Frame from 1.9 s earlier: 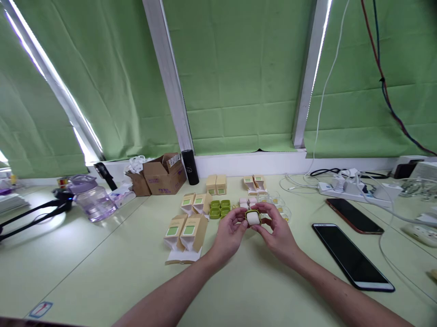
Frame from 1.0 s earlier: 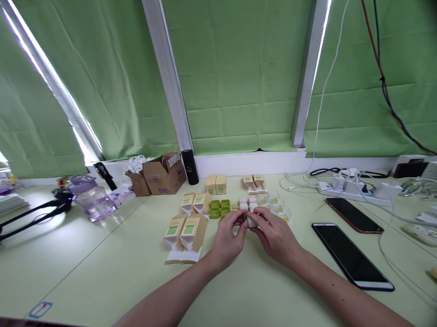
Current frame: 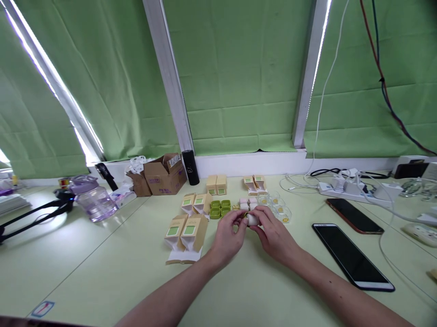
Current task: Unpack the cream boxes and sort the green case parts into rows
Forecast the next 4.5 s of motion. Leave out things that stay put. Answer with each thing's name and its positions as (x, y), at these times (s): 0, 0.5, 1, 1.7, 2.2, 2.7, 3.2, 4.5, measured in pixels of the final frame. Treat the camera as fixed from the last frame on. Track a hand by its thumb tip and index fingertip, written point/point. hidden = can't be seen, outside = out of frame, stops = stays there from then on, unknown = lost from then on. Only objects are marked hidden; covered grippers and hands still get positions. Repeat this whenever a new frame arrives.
green case shell: (247, 219) (247, 219) (247, 218) (233, 205) (234, 205) (231, 204) (231, 204) (243, 213)
white rounded insert: (252, 220) (254, 218) (254, 216) (265, 205) (263, 207) (245, 210) (244, 214) hidden
left hand: (247, 219)/(250, 213) (255, 226)/(251, 212) (254, 223)/(248, 211) (234, 208)/(229, 198) (235, 208)/(229, 200) (232, 207)/(226, 198) (233, 207)/(226, 199) (249, 222)/(236, 213)
right hand: (255, 224)/(248, 214) (255, 222)/(251, 215) (256, 216)/(253, 211) (269, 205)/(266, 202) (257, 211)/(258, 198) (250, 215)/(243, 207) (250, 217)/(242, 206) (246, 225)/(246, 206)

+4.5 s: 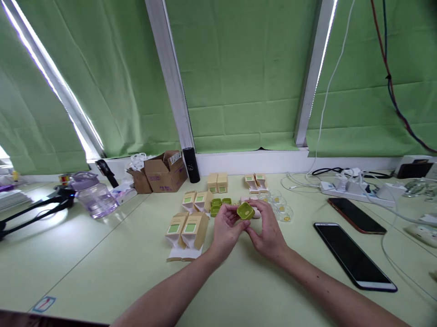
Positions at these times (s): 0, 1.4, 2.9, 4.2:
green case shell: (245, 212) (254, 217) stops
left hand: (252, 221)/(238, 211) (248, 217)/(244, 214) (248, 219)/(247, 218) (249, 221)/(244, 204)

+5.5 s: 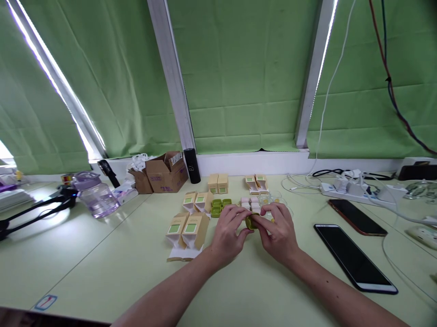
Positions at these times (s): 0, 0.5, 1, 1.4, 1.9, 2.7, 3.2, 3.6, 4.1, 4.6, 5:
green case shell: (251, 221) (252, 222) (252, 220) (252, 219) (251, 218) (246, 213) (228, 200) (225, 198) (226, 197) (230, 201) (232, 197)
small yellow clip: hidden hidden hidden (252, 221) (251, 220) (250, 219) (239, 218) hidden hidden hidden (237, 217)
left hand: (251, 227)/(254, 213) (250, 227)/(255, 214) (249, 225)/(253, 213) (248, 224)/(252, 211) (247, 223)/(251, 210) (241, 218)/(244, 206) (229, 205)/(223, 193) (226, 201)/(221, 195) (226, 199)/(222, 200) (227, 200)/(226, 207) (230, 199)/(228, 204)
right hand: (260, 221)/(250, 218) (259, 219)/(253, 222) (259, 219)/(255, 224) (258, 220)/(254, 224) (258, 221)/(254, 225) (256, 222)/(252, 228) (246, 219)/(244, 224) (237, 216)/(236, 218) (238, 216)/(238, 218) (243, 243)/(242, 246) (243, 244)/(240, 245)

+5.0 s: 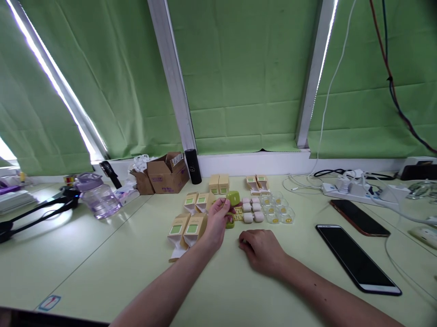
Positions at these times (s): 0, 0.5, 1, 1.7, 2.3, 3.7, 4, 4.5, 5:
green case shell: (234, 198) (217, 213) (217, 219) stops
cream box with green label: (224, 184) (224, 184) (224, 184) (224, 184) (224, 184) (226, 186) (237, 187) (255, 233) (255, 232)
left hand: (232, 200)/(229, 205) (217, 209)/(221, 211) (219, 222)/(217, 226) (212, 226)/(211, 233) (212, 228)/(214, 227) (226, 189)/(227, 181) (236, 190)/(235, 179) (250, 241)/(255, 222) (238, 231)/(248, 216)
right hand: (245, 245)/(242, 246) (244, 244)/(241, 246) (244, 244)/(241, 246) (242, 245)/(234, 233) (242, 246)/(234, 234) (245, 244)/(238, 237) (259, 217)/(257, 218) (268, 217)/(263, 212) (269, 235)/(260, 223)

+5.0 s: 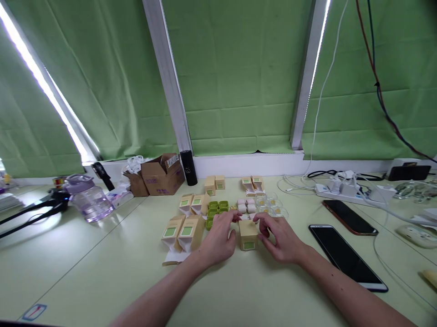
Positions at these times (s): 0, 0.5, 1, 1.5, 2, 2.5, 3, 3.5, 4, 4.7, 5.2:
cream box with green label: (249, 234) (248, 233) (249, 233) (249, 234) (249, 230) (240, 220) stops
left hand: (232, 233)/(242, 218) (233, 232)/(240, 222) (239, 242)/(241, 219) (246, 242)/(242, 224) (248, 243)/(242, 226) (234, 228)/(236, 219) (236, 230)/(240, 228) (239, 233)/(243, 224) (240, 236)/(245, 222) (238, 235)/(243, 221) (238, 234)/(243, 213)
right hand: (262, 237)/(254, 225) (263, 225)/(257, 218) (263, 222)/(257, 214) (262, 222)/(255, 214) (264, 219)/(260, 212) (257, 232)/(254, 216) (251, 238)/(251, 224) (252, 235)/(251, 224) (253, 234)/(251, 222) (261, 222)/(259, 210) (271, 218)/(259, 211)

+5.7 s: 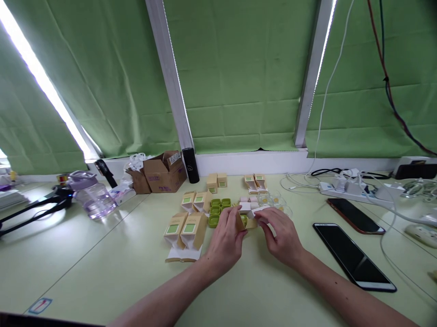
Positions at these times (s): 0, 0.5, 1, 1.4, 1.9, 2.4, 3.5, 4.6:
cream box with green label: (244, 219) (242, 219) (243, 220) (245, 224) (242, 220) (240, 219) (229, 209) (229, 209)
green and clear assembled case: (244, 220) (244, 219) (246, 220) (249, 220) (253, 219) (263, 222) (261, 234) (255, 232)
left hand: (241, 230)/(243, 207) (238, 229)/(240, 206) (240, 230)/(242, 207) (244, 233)/(251, 212) (240, 229)/(245, 208) (238, 225)/(244, 207) (228, 217)/(230, 196) (228, 210)/(224, 195)
right hand: (264, 222)/(254, 216) (259, 231)/(252, 221) (258, 227)/(253, 221) (252, 223)/(253, 227) (261, 214)/(260, 218) (268, 210)/(267, 217) (260, 230)/(262, 234) (256, 218)/(255, 224)

